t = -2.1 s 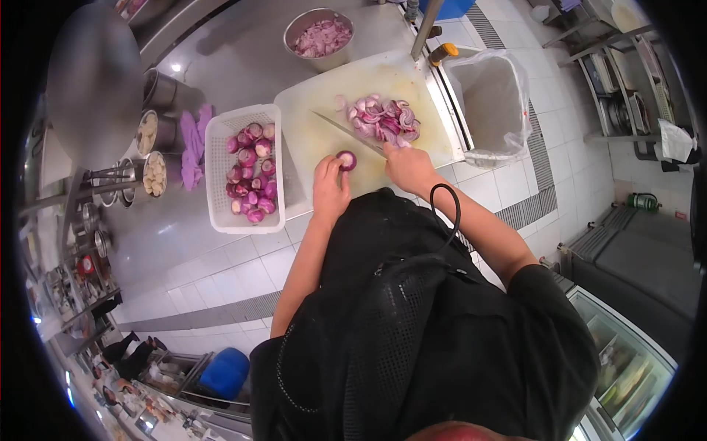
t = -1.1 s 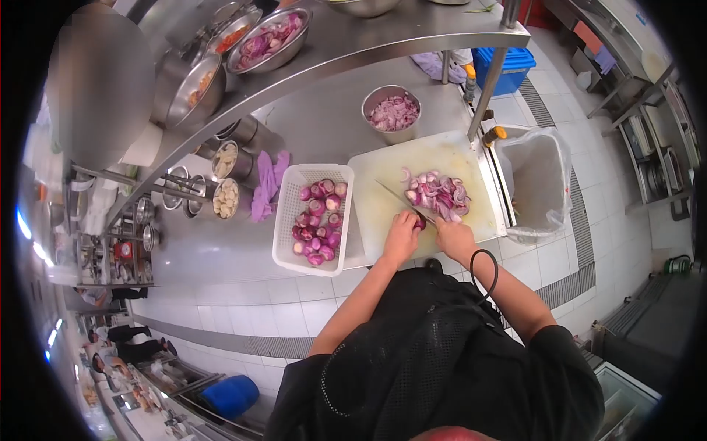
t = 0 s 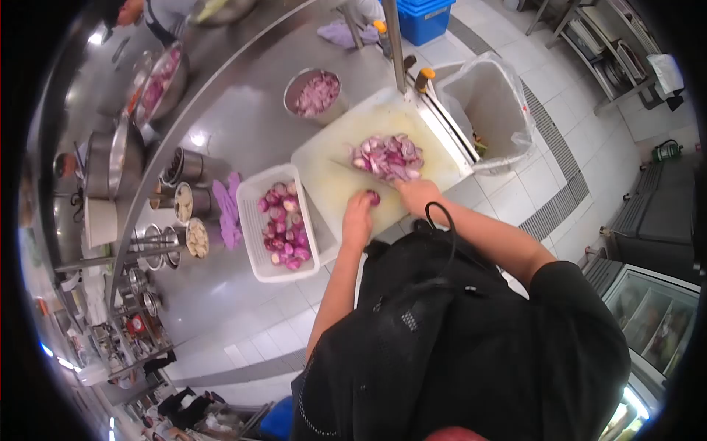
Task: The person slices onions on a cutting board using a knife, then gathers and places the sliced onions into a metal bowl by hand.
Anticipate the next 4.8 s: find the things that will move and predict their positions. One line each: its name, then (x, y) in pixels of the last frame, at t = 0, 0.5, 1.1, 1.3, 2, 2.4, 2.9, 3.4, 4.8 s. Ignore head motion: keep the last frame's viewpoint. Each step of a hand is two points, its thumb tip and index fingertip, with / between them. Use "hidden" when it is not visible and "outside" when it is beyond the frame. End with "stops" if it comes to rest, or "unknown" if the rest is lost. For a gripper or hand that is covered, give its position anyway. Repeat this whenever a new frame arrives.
kitchen knife with yellow handle: (373, 178) (368, 175) (365, 176) (363, 175) (374, 177) (365, 177) (358, 172) (366, 175) (361, 181)
peeled red onion: (372, 198) (378, 185) (374, 187) (373, 186) (357, 197) (371, 188) (375, 186) (376, 185) hidden
left hand: (366, 206)/(371, 196) (375, 192)/(378, 185) (374, 193)/(376, 186) (377, 193)/(375, 187) (361, 200)/(354, 191) (373, 192)/(371, 185) (376, 191)/(377, 185) (371, 196)/(374, 187) (342, 205)/(337, 198)

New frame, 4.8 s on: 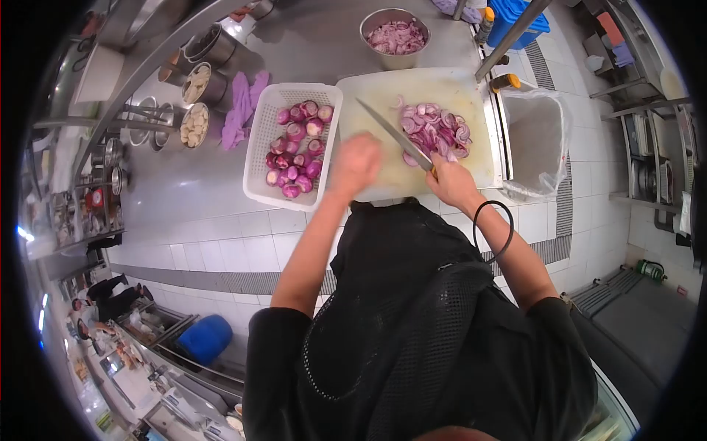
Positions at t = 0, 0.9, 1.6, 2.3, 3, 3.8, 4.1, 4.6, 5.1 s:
kitchen knife with yellow handle: (404, 141) (410, 144) (410, 156) (408, 140) (409, 145) (407, 151) stops
peeled red onion: hidden (398, 164) (404, 163) (411, 157) (410, 165) (405, 171) (412, 167) stops
left hand: (377, 155)/(376, 146) (400, 174)/(398, 152) (403, 173)/(403, 155) (412, 163)/(410, 149) (413, 170)/(411, 159) (397, 172)/(405, 169) (405, 173)/(410, 167) (405, 171)/(413, 161) (404, 172)/(411, 161)
right hand: (431, 173)/(437, 168) (439, 174)/(439, 165) (444, 189)/(444, 181) (436, 166)/(440, 156) (436, 176)/(437, 167) (436, 174)/(436, 166) (434, 177)/(435, 169) stops

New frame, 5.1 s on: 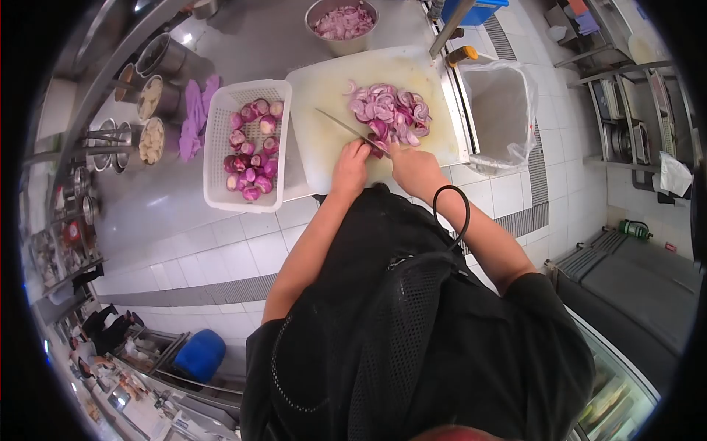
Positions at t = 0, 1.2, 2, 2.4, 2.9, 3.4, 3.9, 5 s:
kitchen knife with yellow handle: (365, 138) (367, 139) (381, 165) (372, 137) (362, 125) (369, 128) stops
red onion half: (378, 128) (378, 128) (377, 119) (352, 157) (368, 144) (361, 149) (380, 149) (384, 149)
left hand: (363, 158)/(369, 147) (366, 153)/(369, 147) (385, 129)/(375, 106) (351, 164)/(348, 154) (367, 150)/(365, 140) (353, 150)/(356, 139) (370, 154)/(377, 145) (371, 157)/(379, 148)
right hand: (396, 161)/(397, 154) (400, 165)/(403, 157) (412, 182)/(413, 175) (406, 164)/(406, 156) (396, 150)/(395, 143) (397, 159)/(401, 147) stops

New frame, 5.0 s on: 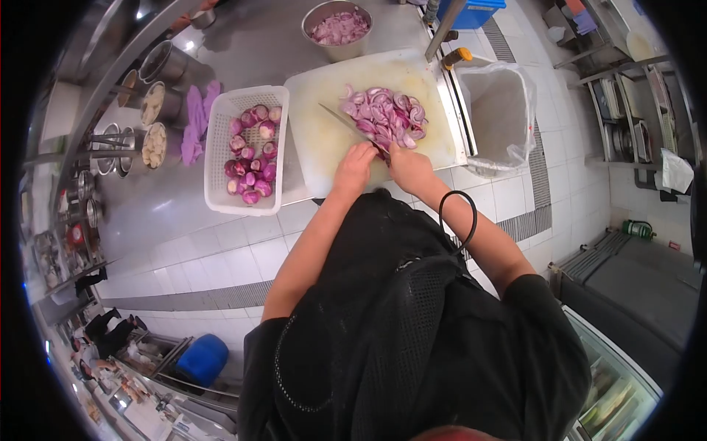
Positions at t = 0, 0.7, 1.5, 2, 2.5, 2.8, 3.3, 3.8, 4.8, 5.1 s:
kitchen knife with yellow handle: (365, 135) (364, 118) (365, 117) (372, 106) (367, 140) (345, 146) (338, 142) (351, 135) stops
white plastic basket of onions: (246, 151) (246, 151) (246, 151) (234, 149) (214, 150) stops
peeled red onion: hidden hidden (252, 117) (294, 150) (330, 164) (337, 156) (347, 148) (356, 147) (350, 155) (358, 150)
left hand: (368, 160)/(375, 151) (354, 153)/(356, 144) (261, 113)/(247, 111) (301, 153)/(293, 141) (335, 171)/(327, 162) (336, 166)/(332, 157) (343, 161)/(343, 150) (354, 155)/(356, 144) (346, 159)/(348, 155) (352, 152)/(355, 148)
right hand: (394, 162)/(397, 154) (394, 150)/(401, 144) (389, 148)/(390, 128) (387, 138)/(390, 123) (396, 163)/(403, 159) (375, 170)/(379, 160) (367, 163)/(368, 154) (384, 159)/(386, 155) stops

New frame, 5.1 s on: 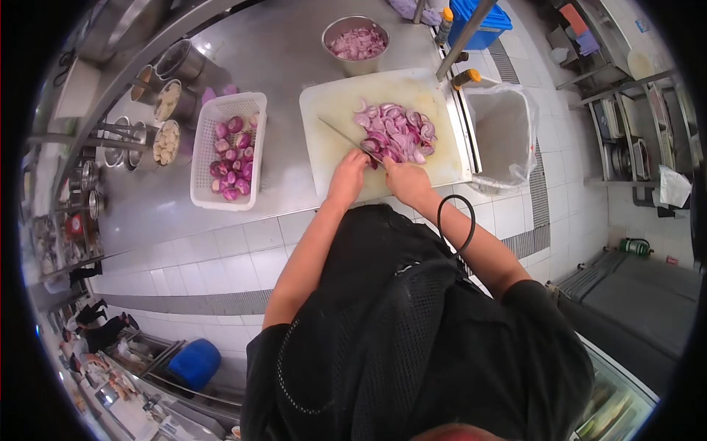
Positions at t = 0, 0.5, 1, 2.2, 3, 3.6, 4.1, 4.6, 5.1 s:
kitchen knife with yellow handle: (362, 149) (362, 150) (359, 145) (359, 154) (358, 157) (359, 151) (353, 148) (357, 164) (369, 150)
red onion half: (370, 146) (370, 146) (370, 146) (360, 164) (352, 170) (366, 161) (365, 160) hidden hidden
left hand: (365, 164)/(368, 160) (364, 167)/(366, 164) (370, 160)/(370, 154) (361, 168)/(359, 159) (345, 172)/(349, 167) (363, 166)/(366, 163) (362, 168)/(365, 163) (251, 161)/(245, 147) (254, 148)/(239, 152)
right hand: (394, 172)/(394, 166) (393, 177)/(392, 174) (386, 175)/(390, 166) (390, 173)/(391, 169) (387, 181)/(389, 174) (388, 173)/(391, 167) (384, 170)/(387, 163) (383, 184)/(385, 174) (396, 175)/(401, 168)

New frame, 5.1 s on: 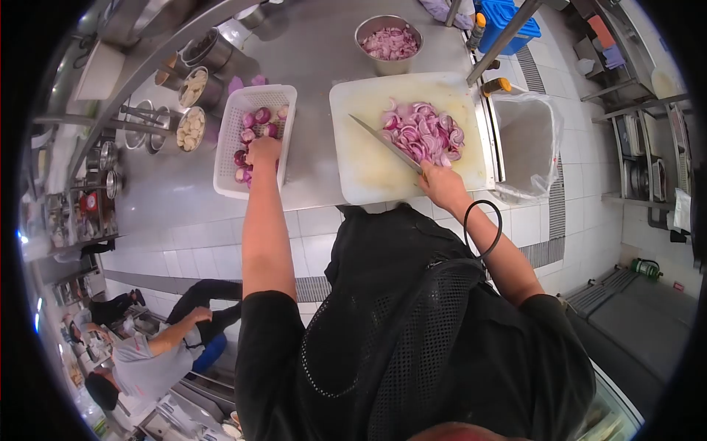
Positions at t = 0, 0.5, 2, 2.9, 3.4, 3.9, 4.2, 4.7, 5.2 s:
kitchen knife with yellow handle: (397, 151) (397, 150) (399, 148) (401, 149) (384, 171) (371, 168) (380, 153) stops
pale peeled red onion: hidden hidden (348, 139) (366, 160) (368, 169) (365, 166) (373, 164) (382, 165) (383, 160)
small purple peeled onion: hidden hidden (363, 146) (360, 126) stops
left hand: (280, 140)/(264, 142) (282, 147)/(268, 142) (350, 145)/(349, 125) (374, 164)/(363, 148) (367, 176)/(362, 168) (361, 174)/(356, 167) (374, 165)/(368, 155) (384, 174)/(382, 163) (386, 168)/(386, 161)
right hand: (422, 178)/(427, 172) (424, 176)/(429, 171) (424, 177)/(428, 169) (424, 178)/(428, 172) (414, 191)/(417, 184) (394, 181)/(393, 176) (405, 175)/(407, 167) (408, 179)/(409, 174) (408, 171)/(409, 163)

